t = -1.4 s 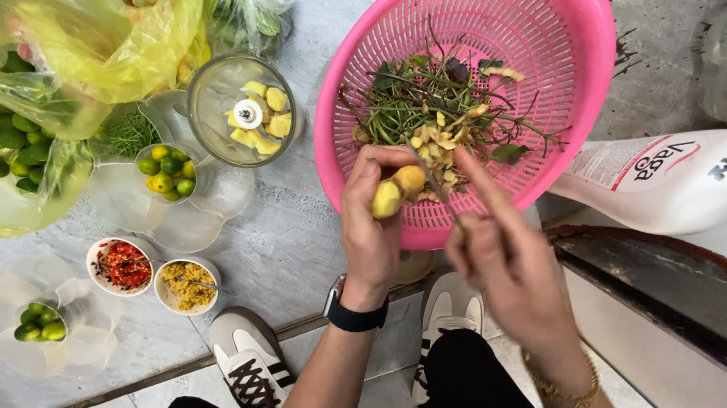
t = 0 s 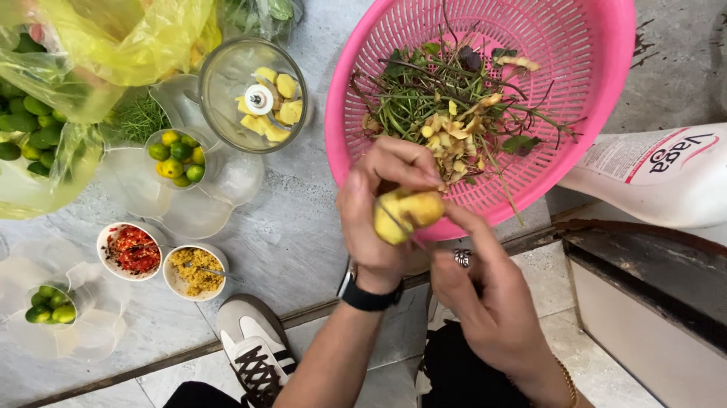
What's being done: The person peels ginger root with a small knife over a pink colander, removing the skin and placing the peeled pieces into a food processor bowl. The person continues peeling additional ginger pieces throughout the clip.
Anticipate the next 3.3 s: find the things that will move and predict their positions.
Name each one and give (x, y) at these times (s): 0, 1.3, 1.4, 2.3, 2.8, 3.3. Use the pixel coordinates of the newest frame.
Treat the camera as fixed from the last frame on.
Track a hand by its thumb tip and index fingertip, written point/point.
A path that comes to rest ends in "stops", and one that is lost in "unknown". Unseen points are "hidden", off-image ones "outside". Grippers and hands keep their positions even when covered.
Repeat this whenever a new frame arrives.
ginger root piece: (406, 214) (426, 209) (423, 208) (432, 185) (413, 163) (432, 166)
small black-handled knife: (423, 246) (440, 221) (439, 219) (443, 204) (509, 177) (464, 216)
left hand: (359, 180)/(426, 188) (389, 173)/(456, 187) (386, 180)/(450, 185) (388, 141)/(455, 160) (367, 119)/(442, 138) (375, 126)/(454, 123)
right hand: (440, 260)/(435, 210) (457, 234)/(418, 203) (453, 228)/(410, 237) (457, 217)/(444, 258) (537, 184)/(463, 194) (465, 227)/(476, 154)

